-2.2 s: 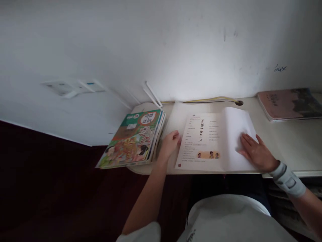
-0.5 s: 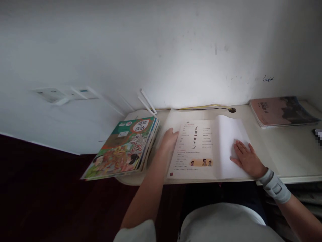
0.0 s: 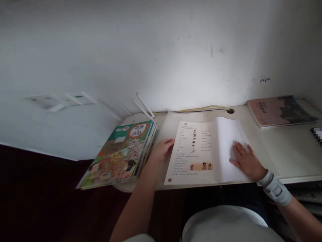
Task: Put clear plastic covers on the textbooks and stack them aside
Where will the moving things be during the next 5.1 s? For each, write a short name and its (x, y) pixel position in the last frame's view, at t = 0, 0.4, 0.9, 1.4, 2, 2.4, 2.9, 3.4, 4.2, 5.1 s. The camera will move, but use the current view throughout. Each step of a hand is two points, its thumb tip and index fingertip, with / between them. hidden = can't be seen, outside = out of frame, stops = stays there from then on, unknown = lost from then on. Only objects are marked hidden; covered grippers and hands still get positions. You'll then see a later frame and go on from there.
encyclopedia book with pumpkin-house cover: (207, 151) (205, 152) (203, 150) (208, 152) (207, 152) (208, 152) (207, 150) (209, 151) (208, 153) (212, 146)
left hand: (175, 139)/(173, 138) (170, 142)/(172, 146) (171, 145)/(173, 146) (171, 146)/(172, 148) (169, 146)/(169, 149) (170, 147)/(170, 150) (170, 150)/(169, 152) (167, 152)/(168, 154) (169, 157)/(166, 155) (198, 166)/(194, 152)
right hand: (232, 160)/(232, 146) (236, 158)/(236, 146) (229, 186)/(237, 164) (235, 171)/(237, 152) (223, 148)/(226, 133) (225, 145)/(228, 131) (210, 159)/(210, 141) (209, 160)/(209, 145) (199, 187)/(191, 165) (245, 122)/(248, 120)

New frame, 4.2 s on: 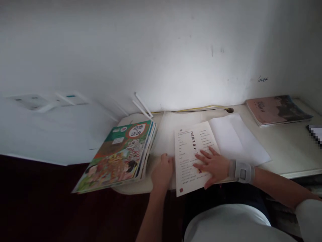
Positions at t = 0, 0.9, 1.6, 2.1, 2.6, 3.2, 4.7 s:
encyclopedia book with pumpkin-house cover: (210, 152) (214, 145) (203, 153) (207, 154) (208, 151) (219, 151) (208, 151)
clear plastic book cover: (215, 148) (218, 144) (204, 150) (211, 149) (215, 148) (228, 148) (214, 146)
left hand: (171, 158)/(167, 156) (200, 165)/(196, 151) (182, 133)/(198, 132) unknown
right hand: (203, 185)/(194, 164) (245, 121)/(247, 119) (197, 145)/(194, 128) (205, 127)/(207, 110) (232, 106)/(226, 105) (251, 114)/(246, 113) (220, 127)/(217, 117)

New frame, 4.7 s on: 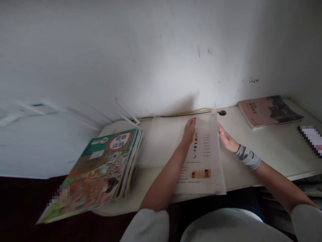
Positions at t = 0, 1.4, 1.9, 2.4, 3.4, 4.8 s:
encyclopedia book with pumpkin-house cover: (200, 160) (198, 171) (240, 167) (237, 160) (232, 150) (229, 153)
clear plastic book cover: (206, 155) (198, 169) (209, 165) (203, 154) (204, 154) (205, 157)
left hand: (194, 120)/(197, 119) (165, 156)/(168, 162) (161, 149)/(162, 153) (152, 156)/(152, 154) (197, 155)/(193, 144) (218, 155)/(219, 161)
right hand: (211, 135)/(208, 123) (167, 158)/(176, 155) (269, 137)/(248, 132) unknown

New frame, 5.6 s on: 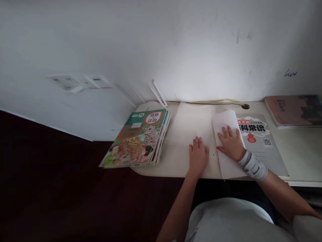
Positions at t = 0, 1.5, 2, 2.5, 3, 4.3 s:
encyclopedia book with pumpkin-house cover: (249, 145) (248, 144) (247, 143) (247, 144) (247, 145) (234, 145)
left hand: (206, 149)/(201, 139) (205, 131)/(205, 128) (207, 133)/(206, 126) (207, 135)/(206, 126) (208, 150)/(206, 140) (215, 166)/(219, 154)
right hand: (218, 146)/(218, 134) (213, 146)/(212, 136) (223, 177)/(217, 161) (218, 172)/(215, 160) (220, 170)/(215, 160) (218, 125)/(217, 116)

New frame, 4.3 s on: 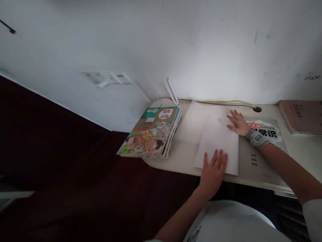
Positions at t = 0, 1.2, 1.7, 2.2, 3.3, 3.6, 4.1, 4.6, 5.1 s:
encyclopedia book with pumpkin-house cover: (241, 148) (241, 148) (243, 147) (265, 150) (254, 160) (254, 160) (249, 157) (251, 155) (251, 155)
clear plastic book cover: (235, 146) (235, 146) (235, 147) (265, 147) (252, 158) (252, 159) (248, 156) (250, 154) (251, 154)
left hand: (221, 167)/(226, 156) (222, 172)/(218, 155) (190, 146)/(192, 146) (284, 148)/(282, 139) (227, 148)/(218, 147) (226, 128)/(220, 134) (222, 125)/(221, 127) (247, 148)/(245, 132) (256, 168)/(253, 148)
right hand: (227, 126)/(226, 117) (226, 131)/(226, 119) (232, 142)/(232, 128) (292, 142)/(268, 132) (278, 155)/(292, 143) (286, 140)/(288, 146) (283, 136)/(282, 136) (278, 131)/(277, 130) (247, 143)/(247, 130)

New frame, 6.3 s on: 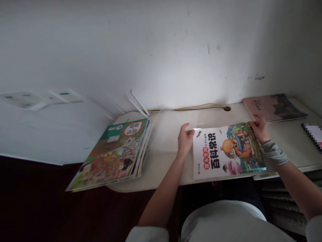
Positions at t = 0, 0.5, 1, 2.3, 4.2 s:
encyclopedia book with pumpkin-house cover: (227, 151) (228, 149) (227, 150) (227, 154) (259, 134)
clear plastic book cover: (227, 150) (228, 148) (227, 150) (227, 154) (259, 134)
left hand: (193, 131)/(189, 124) (195, 127)/(195, 120) (196, 128)/(194, 135) (211, 137)/(205, 129) (243, 146)/(245, 143)
right hand: (250, 122)/(252, 116) (252, 122)/(249, 123) (246, 122)/(248, 128) (225, 136)/(226, 133) (256, 106)/(263, 112)

